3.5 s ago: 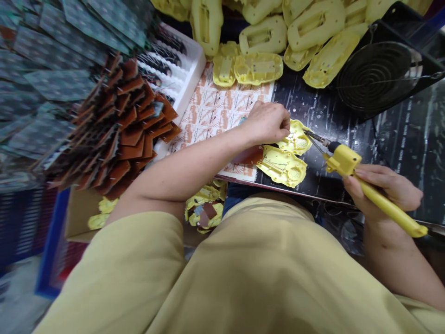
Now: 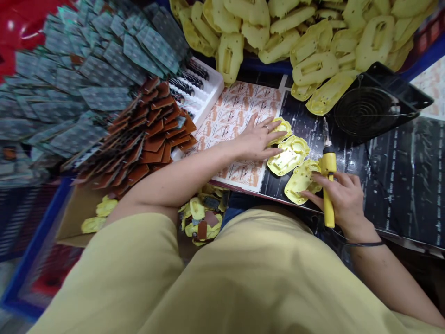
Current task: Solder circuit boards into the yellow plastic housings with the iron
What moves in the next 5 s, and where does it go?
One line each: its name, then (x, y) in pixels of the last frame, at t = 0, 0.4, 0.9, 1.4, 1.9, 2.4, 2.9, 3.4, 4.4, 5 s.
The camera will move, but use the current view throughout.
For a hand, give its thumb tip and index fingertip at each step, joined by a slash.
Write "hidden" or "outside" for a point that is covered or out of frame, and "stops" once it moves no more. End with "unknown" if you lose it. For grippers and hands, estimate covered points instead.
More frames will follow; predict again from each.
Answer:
yellow soldering iron: (328, 178) (342, 177) (337, 178) (321, 179) (331, 176) (327, 181) (337, 181) (319, 179) (341, 216) (359, 218)
yellow plastic housing: (303, 182) (303, 183) (304, 183) (296, 181) (296, 181) (296, 180) (289, 177) (290, 178) stops
brown circuit board with wired speaker: hidden hidden hidden hidden hidden (237, 106) (237, 165) hidden hidden hidden
left hand: (281, 149)/(286, 135) (289, 121)/(293, 118) (284, 121)/(292, 121) (179, 89)/(164, 75) (215, 47)/(198, 60) (226, 81)/(214, 88) (270, 148)/(271, 151) (281, 171)/(284, 172) (279, 175)/(279, 179) (281, 174)/(279, 178)
right hand: (306, 185)/(311, 178) (321, 177)/(319, 175) (312, 189)/(318, 175) (306, 187)/(302, 179) (309, 180)/(309, 174) (306, 189)/(306, 180) (308, 188)/(311, 184) (296, 188)/(298, 179) (330, 218)/(338, 222) (353, 222)/(354, 218)

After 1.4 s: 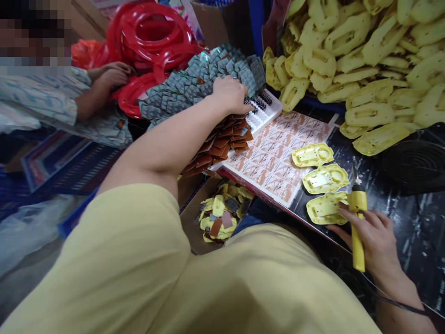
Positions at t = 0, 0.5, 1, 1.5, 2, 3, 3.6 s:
yellow soldering iron: (357, 215) (370, 215) (364, 218) (379, 221) (354, 214) (377, 261) (399, 272)
brown circuit board with wired speaker: hidden hidden (294, 130) (280, 175) hidden hidden hidden
left hand: (252, 108)/(244, 97) (287, 85)/(268, 91) (295, 111)/(282, 113) (313, 170)/(312, 172) (315, 194)/(316, 197) (312, 197)/(310, 201) (314, 197)/(310, 200)
right hand: (337, 219)/(336, 208) (342, 213)/(345, 205) (337, 220)/(340, 210) (342, 219)/(348, 215) (325, 216)/(331, 207) (362, 259)/(372, 266) (391, 273)/(393, 269)

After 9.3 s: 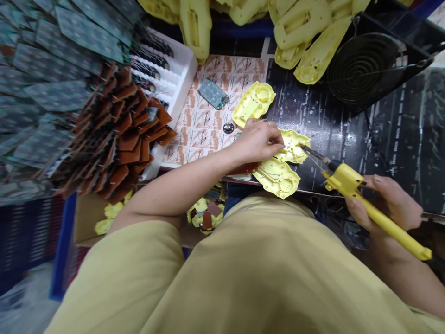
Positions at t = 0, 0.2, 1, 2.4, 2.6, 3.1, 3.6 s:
yellow soldering iron: (355, 194) (343, 193) (337, 191) (351, 188) (350, 187) (348, 180) (368, 177)
right hand: (335, 194)/(341, 181) (334, 193)/(341, 192) (330, 196)/(335, 196) (338, 190)/(349, 188) (336, 186)/(346, 181) (333, 181)/(342, 181) (340, 179)/(351, 179)

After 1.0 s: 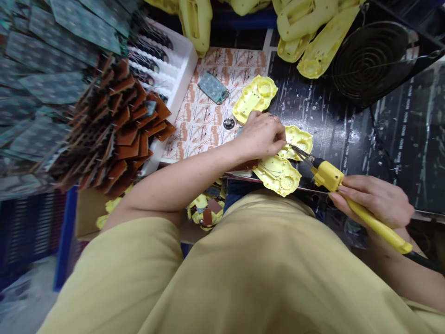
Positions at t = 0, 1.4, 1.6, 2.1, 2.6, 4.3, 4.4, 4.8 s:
yellow soldering iron: (339, 189) (354, 187) (353, 186) (351, 178) (371, 176) hidden hidden (340, 153)
yellow plastic housing: (291, 142) (291, 142) (291, 142) (291, 142) (291, 142) (291, 142) (291, 142) (282, 133)
green circuit board with wired speaker: (238, 133) hidden hidden hidden (240, 131) (246, 135) (246, 135) (258, 154)
left hand: (279, 143)/(279, 146) (278, 142)/(280, 146) (278, 143)/(279, 146) (280, 139)/(282, 143) (280, 140)/(282, 143) (253, 90)/(257, 90) (254, 96)/(256, 90) (252, 174)/(268, 157)
right hand: (331, 194)/(337, 194) (341, 188)/(352, 186) (338, 184)/(349, 179) (335, 179)/(345, 179) (342, 177)/(353, 177) unknown

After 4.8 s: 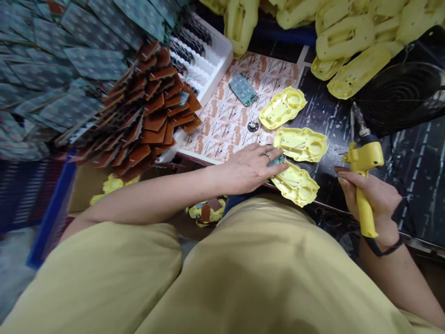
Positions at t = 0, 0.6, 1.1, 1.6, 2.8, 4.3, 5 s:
yellow soldering iron: (362, 174) (354, 178) (352, 171) (348, 173) (351, 212) (378, 201) (361, 203)
yellow plastic housing: (295, 183) (199, 217) hidden hidden hidden hidden hidden
yellow plastic housing: (300, 145) (195, 204) hidden hidden hidden hidden hidden
yellow plastic housing: (282, 108) (282, 108) (312, 169) (309, 170) (304, 159) stops
green circuit board with wired speaker: (275, 161) (172, 213) hidden hidden hidden hidden hidden
green circuit board with wired speaker: (243, 90) (243, 90) (243, 90) (256, 99) (261, 136) stops
left hand: (267, 179)/(285, 165) (204, 193)/(223, 181) (294, 168)/(312, 153) (268, 104)/(269, 106) (294, 156)/(291, 159) (295, 152)/(293, 154) (295, 151)/(295, 155)
right hand: (340, 176)/(337, 180) (332, 178)/(328, 178) (318, 184)/(326, 173) (315, 185)/(324, 173) (334, 213)/(345, 216) (360, 200)/(391, 188) (347, 207)/(358, 207)

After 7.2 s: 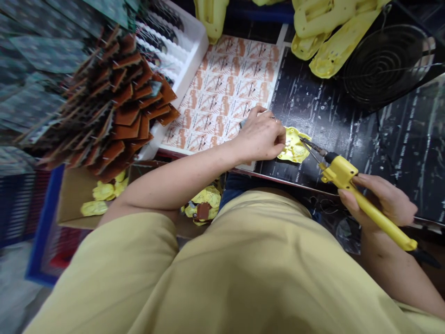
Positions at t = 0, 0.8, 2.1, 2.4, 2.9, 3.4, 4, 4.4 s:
yellow soldering iron: (350, 186) (358, 177) hidden (424, 175) (441, 162) (411, 166) (359, 156) (329, 146)
yellow plastic housing: (291, 145) (291, 145) (197, 206) hidden hidden hidden hidden hidden
yellow plastic housing: hidden hidden hidden hidden hidden (264, 110) (287, 167) (295, 163)
yellow plastic housing: hidden hidden hidden hidden hidden (265, 80) (269, 123) (269, 96)
yellow plastic housing: hidden hidden hidden hidden hidden (229, 84) (210, 100) (210, 100)
left hand: (279, 143)/(279, 148) (279, 144)/(279, 148) (208, 212)/(210, 191) (289, 67)/(292, 76) (365, 48)/(386, 37) (267, 76)/(276, 68) (284, 141)/(288, 121) (271, 106)/(286, 92)
right hand: (334, 187)/(348, 184) (346, 178)/(361, 167) unknown

